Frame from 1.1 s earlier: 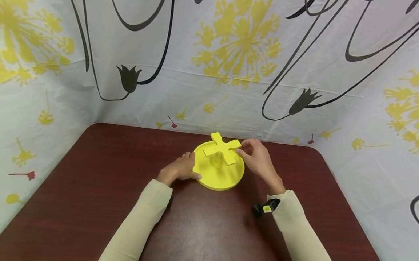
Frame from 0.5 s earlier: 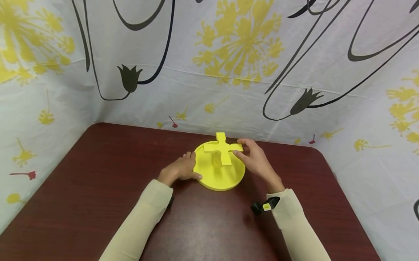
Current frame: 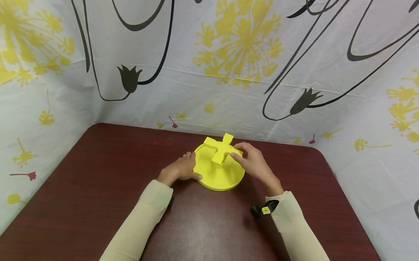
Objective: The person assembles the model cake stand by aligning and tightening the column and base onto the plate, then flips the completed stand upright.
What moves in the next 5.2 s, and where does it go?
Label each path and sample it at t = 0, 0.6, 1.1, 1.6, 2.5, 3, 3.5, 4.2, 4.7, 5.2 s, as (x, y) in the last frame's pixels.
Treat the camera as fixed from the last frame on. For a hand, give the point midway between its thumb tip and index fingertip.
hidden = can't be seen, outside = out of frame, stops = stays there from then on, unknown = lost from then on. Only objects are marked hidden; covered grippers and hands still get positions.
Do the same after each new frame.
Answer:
yellow cross-shaped stand base: (223, 147) (223, 147) (222, 147) (223, 147) (223, 147) (223, 142) (225, 131) (225, 122) (225, 120) (223, 117)
round yellow cake stand plate: (219, 169) (219, 169) (219, 169) (219, 169) (219, 168) (218, 165) (219, 158) (221, 153) (222, 146) (222, 141)
left hand: (202, 163) (202, 164) (202, 164) (202, 164) (204, 166) (202, 161) (202, 154) (201, 147) (203, 143) (199, 138)
right hand: (236, 151) (232, 154) (231, 154) (232, 154) (242, 168) (242, 165) (246, 159) (251, 153) (253, 151) (252, 149)

